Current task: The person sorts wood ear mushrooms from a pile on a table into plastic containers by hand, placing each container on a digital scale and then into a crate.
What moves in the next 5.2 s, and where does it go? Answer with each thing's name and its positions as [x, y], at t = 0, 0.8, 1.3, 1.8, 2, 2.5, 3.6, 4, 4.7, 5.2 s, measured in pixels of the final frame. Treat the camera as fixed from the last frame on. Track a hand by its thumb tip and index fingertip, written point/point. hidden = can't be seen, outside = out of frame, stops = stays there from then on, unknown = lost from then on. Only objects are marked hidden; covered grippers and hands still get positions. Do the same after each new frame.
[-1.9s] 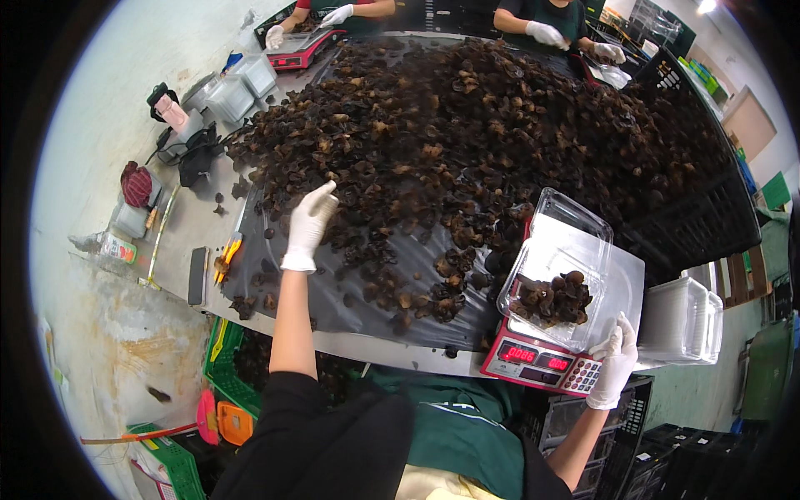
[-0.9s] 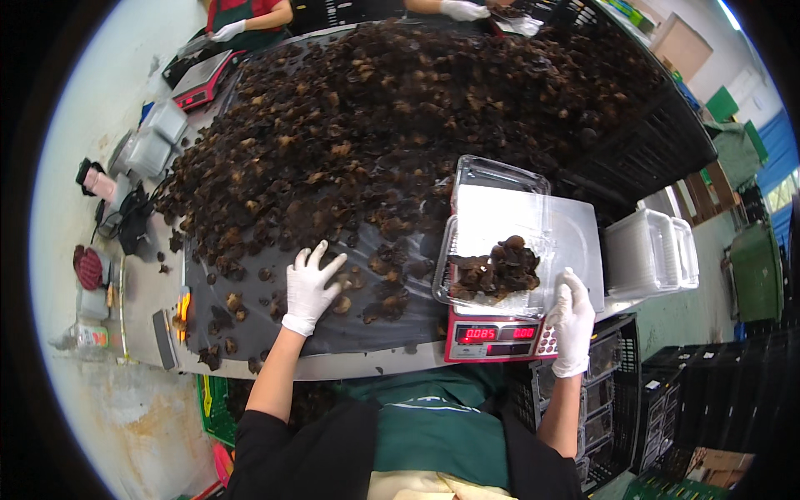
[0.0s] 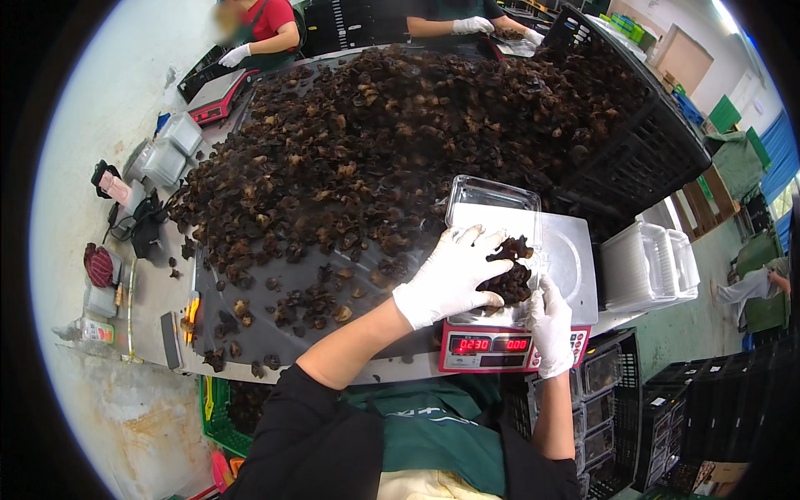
clear plastic clamshell container: [495, 250] [482, 253] [485, 254] [481, 253] [487, 280] [499, 303] hidden hidden hidden hidden
handful of wood ear mushrooms: hidden [368, 243] [488, 277] hidden hidden hidden hidden hidden hidden hidden
left hand: [498, 299]/[506, 265] [370, 249]/[373, 239] [484, 282]/[502, 261] [445, 202]/[446, 172] [438, 280]/[442, 254] [451, 319]/[450, 287] [411, 276]/[425, 254] [356, 183]/[349, 159] [349, 151]/[351, 142] [342, 160]/[343, 146]
right hand: [536, 293]/[539, 278] [525, 264]/[531, 240] [542, 294]/[547, 277] [529, 302]/[520, 293] [548, 302]/[524, 295] [553, 343]/[554, 317] [662, 272]/[669, 272] [648, 268]/[647, 280] [647, 271]/[648, 283] [648, 276]/[649, 286]

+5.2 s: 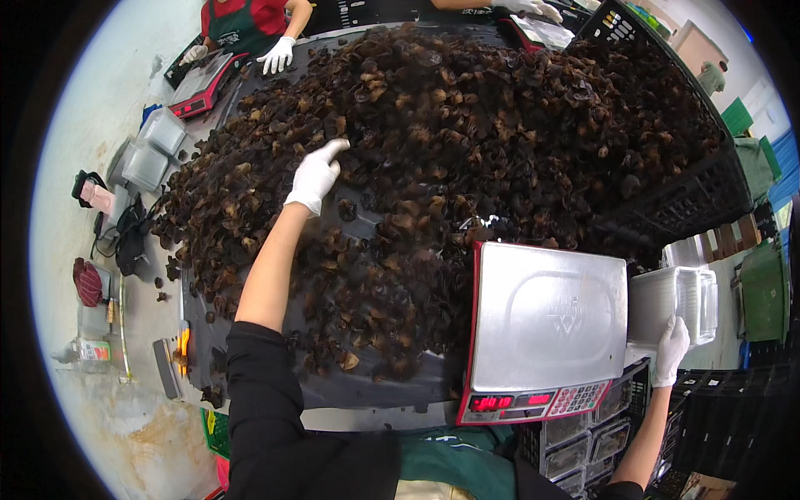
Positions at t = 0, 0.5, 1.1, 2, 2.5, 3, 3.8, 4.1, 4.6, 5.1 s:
left hand: [340, 166]/[341, 148] [339, 258]/[336, 246] [327, 311]/[327, 302] [316, 352]/[316, 326] [363, 304]/[381, 289] [410, 353]/[401, 347] [394, 317]/[390, 305] [400, 249]/[399, 216] [379, 347]/[383, 314] [422, 373]/[433, 336]

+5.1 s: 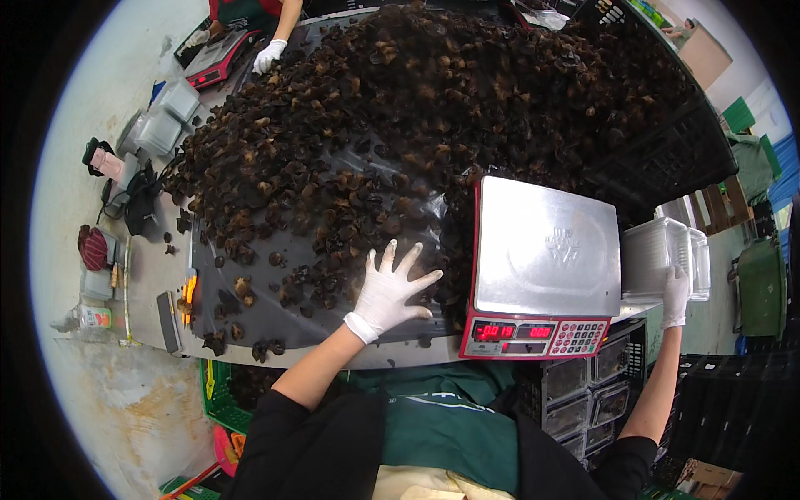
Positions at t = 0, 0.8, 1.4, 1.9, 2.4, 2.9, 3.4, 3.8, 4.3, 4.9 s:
clear plastic clamshell container: hidden [538, 241] [528, 243] [525, 241] [525, 243] [526, 236] [521, 237] [527, 240] [506, 239] [521, 264]
handful of wood ear mushrooms: hidden hidden hidden hidden [359, 246] [542, 278] hidden hidden hidden hidden
left hand: [425, 311]/[437, 272] [504, 281]/[533, 255] [435, 214]/[437, 215] [350, 223]/[342, 192] [367, 252]/[373, 236] [534, 291]/[562, 257] [517, 295]/[544, 262] [510, 243]/[517, 219] [487, 195]/[492, 155] [467, 278]/[469, 248]
right hand: [672, 263]/[669, 271] [537, 322]/[536, 313] [530, 329]/[539, 314] [567, 310]/[564, 308] [571, 296]/[584, 280] [572, 284]/[576, 268] [584, 240]/[593, 223] [523, 174]/[534, 172] [514, 113]/[514, 107] [576, 307]/[566, 288]

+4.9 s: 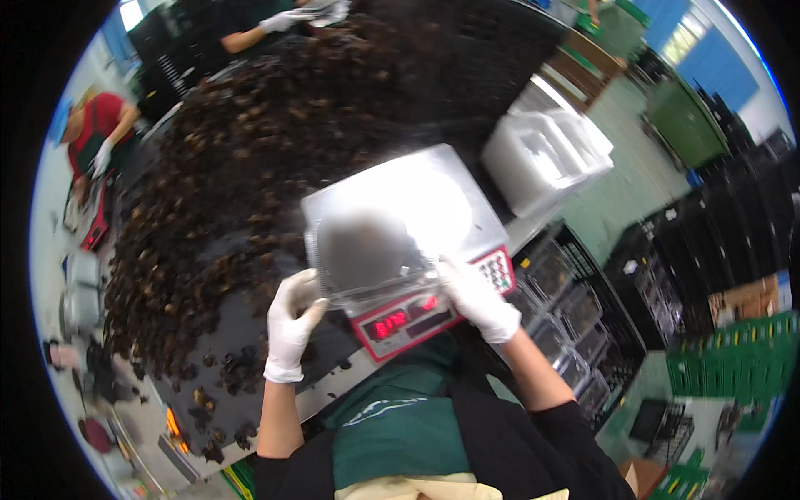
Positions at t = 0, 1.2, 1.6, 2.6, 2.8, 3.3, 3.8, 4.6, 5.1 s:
clear plastic clamshell container: [372, 254] [601, 346] hidden hidden hidden hidden hidden hidden hidden
left hand: [323, 297]/[312, 271] [246, 287]/[244, 275] [309, 255]/[299, 230] [289, 284]/[287, 262] [276, 242]/[275, 232] [267, 258]/[268, 252] [175, 266]/[192, 242] [293, 321]/[277, 278] [274, 302]/[269, 279]
right hand: [442, 261]/[430, 248] [588, 352]/[582, 351] [599, 214]/[596, 211] [541, 156]/[546, 168] [537, 159]/[542, 169] [534, 157]/[539, 171] [539, 160]/[542, 173] [537, 160]/[537, 164] [544, 155]/[546, 156]

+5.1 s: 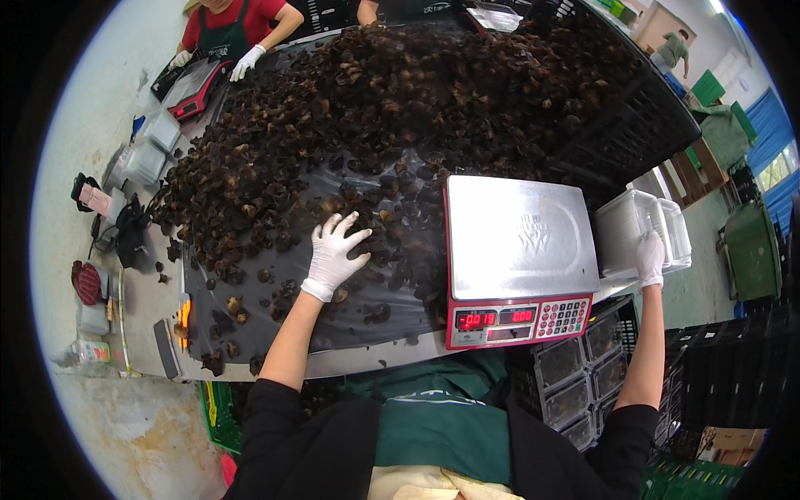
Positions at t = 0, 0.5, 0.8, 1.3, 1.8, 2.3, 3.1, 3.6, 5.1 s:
clear plastic clamshell container: hidden [595, 217] [493, 231] [487, 219] [478, 219] [478, 219] [478, 219] [478, 219] [483, 239]
handful of wood ear mushrooms: hidden [328, 219] [444, 190] [489, 259] [475, 252] hidden hidden hidden hidden
left hand: [361, 253]/[368, 230] [335, 222]/[339, 212] [431, 194]/[441, 178] [485, 274]/[511, 239] [351, 229]/[351, 223] [511, 256]/[510, 246] [294, 366]/[299, 363] [307, 244]/[310, 219] [420, 163]/[438, 156]
right hand: [642, 234]/[642, 236] [580, 283]/[585, 278] [504, 304]/[504, 295] [496, 301]/[496, 285] [545, 259]/[551, 242] [523, 223]/[528, 210] [424, 332]/[407, 323] [366, 377]/[372, 377] [565, 278]/[553, 259]

